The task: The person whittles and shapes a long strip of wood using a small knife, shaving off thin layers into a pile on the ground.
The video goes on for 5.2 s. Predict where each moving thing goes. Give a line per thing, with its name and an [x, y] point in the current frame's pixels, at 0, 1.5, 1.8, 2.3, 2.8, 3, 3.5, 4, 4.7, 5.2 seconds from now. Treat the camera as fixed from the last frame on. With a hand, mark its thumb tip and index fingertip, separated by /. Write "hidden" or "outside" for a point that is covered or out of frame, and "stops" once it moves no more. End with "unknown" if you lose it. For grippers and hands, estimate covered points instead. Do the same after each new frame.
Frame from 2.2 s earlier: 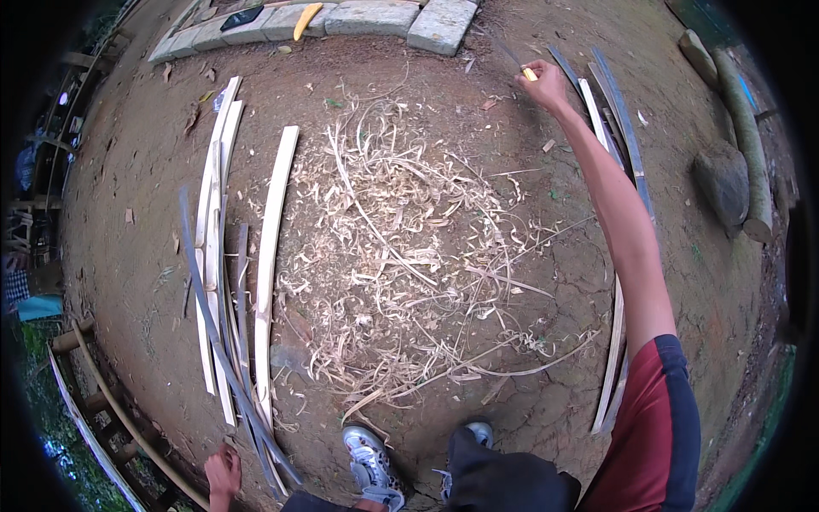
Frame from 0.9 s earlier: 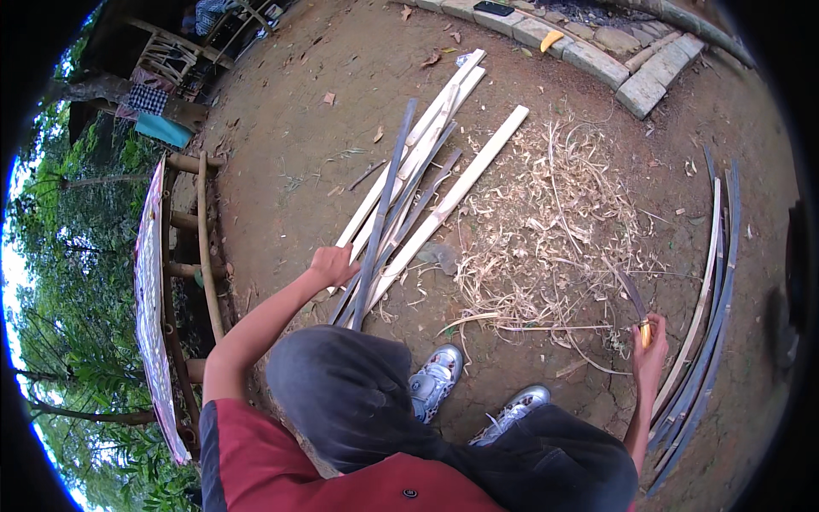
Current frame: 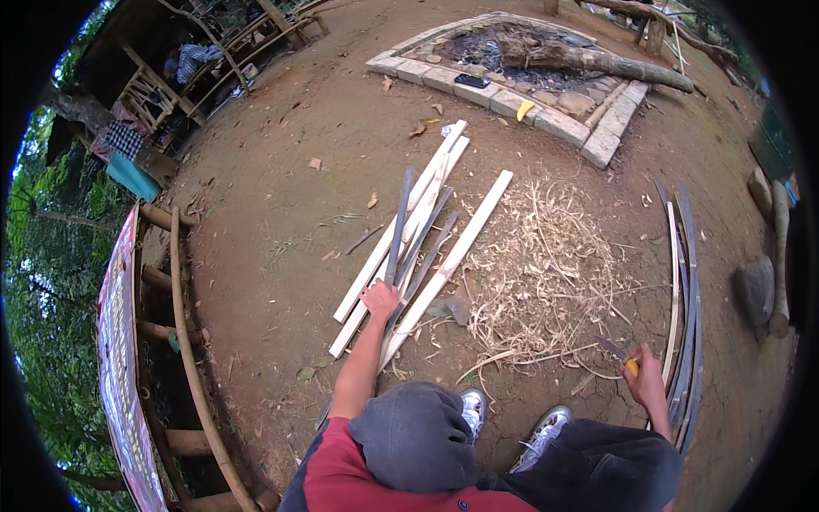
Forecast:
knife with yellow handle: [621, 356] [599, 322] [610, 330] [634, 312] [637, 290] [631, 241] [570, 230] [578, 231] [580, 240] [561, 287]
long bamboo strip: [390, 275] [445, 253] [467, 241] [491, 252] [499, 240] [483, 233] [428, 168] [420, 164] [499, 222] [591, 233]
left hand: [395, 290]/[379, 285] [428, 255]/[433, 260] [438, 257]/[441, 262] [458, 261]/[460, 267] [484, 231]/[451, 245] [497, 220]/[471, 235] [523, 231]/[501, 240] [487, 204]/[489, 213] [354, 113]/[384, 146] [453, 48]/[473, 126]
right hand: [624, 372]/[637, 357] [605, 348]/[623, 299] [625, 360]/[631, 294] [629, 343]/[632, 333] [629, 318]/[638, 310] [611, 280]/[621, 266] [535, 280]/[551, 261] [540, 265]/[557, 251] [565, 264]/[576, 252] [563, 319]/[568, 303]

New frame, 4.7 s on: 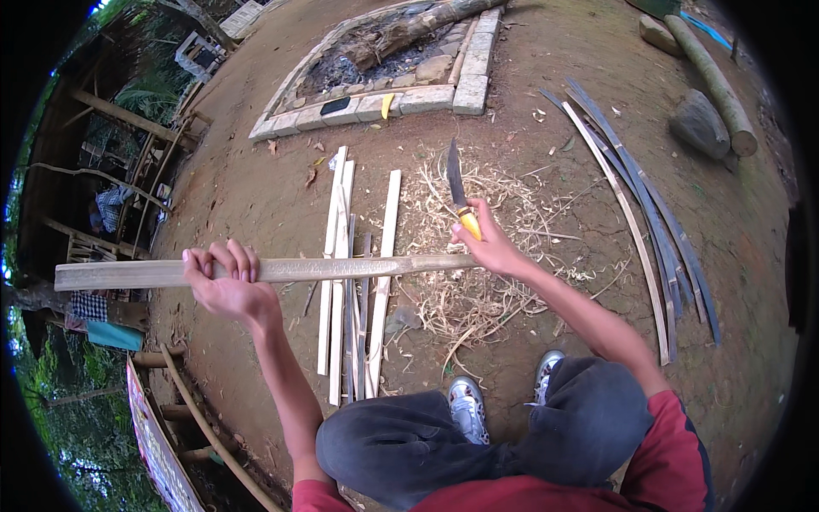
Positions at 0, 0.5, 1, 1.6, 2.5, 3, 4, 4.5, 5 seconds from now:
knife with yellow handle: [461, 202] [456, 259] [447, 262] [456, 250] [492, 240] [466, 175] [415, 205] [433, 199] [436, 218]
long bamboo strip: [301, 269] [341, 246] [352, 259] [373, 249] [379, 242] [271, 148] [322, 148] [334, 143] [329, 162]
left hand: [182, 255]/[210, 263] [156, 226]/[198, 253] [156, 249]/[200, 277] [154, 224]/[204, 264] [148, 202]/[200, 235] [184, 96]/[213, 128] [198, 70]/[240, 113] [222, 54]/[257, 100] [198, 85]/[235, 115]
right hand: [456, 233]/[466, 214] [475, 286]/[473, 268] [469, 297]/[462, 273] [472, 287]/[466, 261] [510, 276]/[507, 249] [506, 216]/[495, 180] [455, 274]/[434, 211] [463, 261]/[449, 209] [457, 270]/[447, 220]

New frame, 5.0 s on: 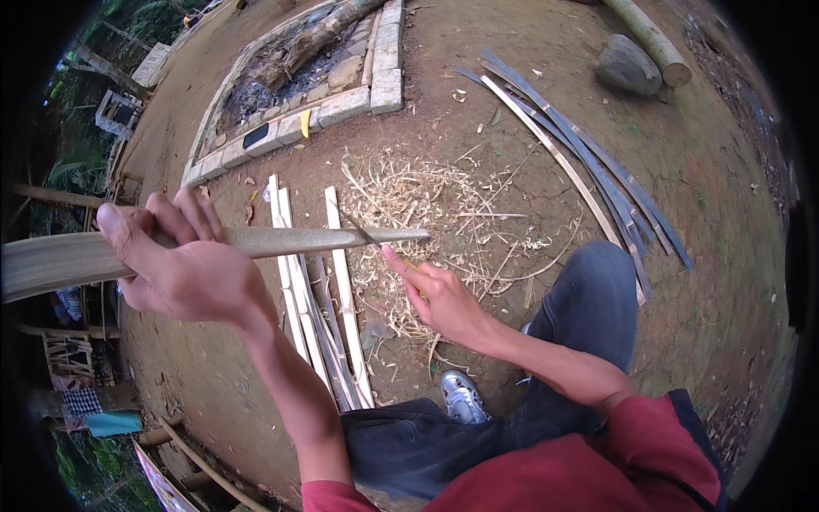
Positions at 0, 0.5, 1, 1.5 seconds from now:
knife with yellow handle: [376, 243] [372, 223] [392, 245] [387, 249]
long bamboo strip: [253, 243] [262, 253] [275, 256] [286, 255]
left hand: [106, 210]/[150, 226] [112, 225]/[149, 220] [118, 217]/[162, 227] [122, 227]/[168, 259]
right hand: [411, 287]/[387, 244] [406, 282]/[388, 230] [412, 287]/[403, 237] [413, 284]/[404, 234]

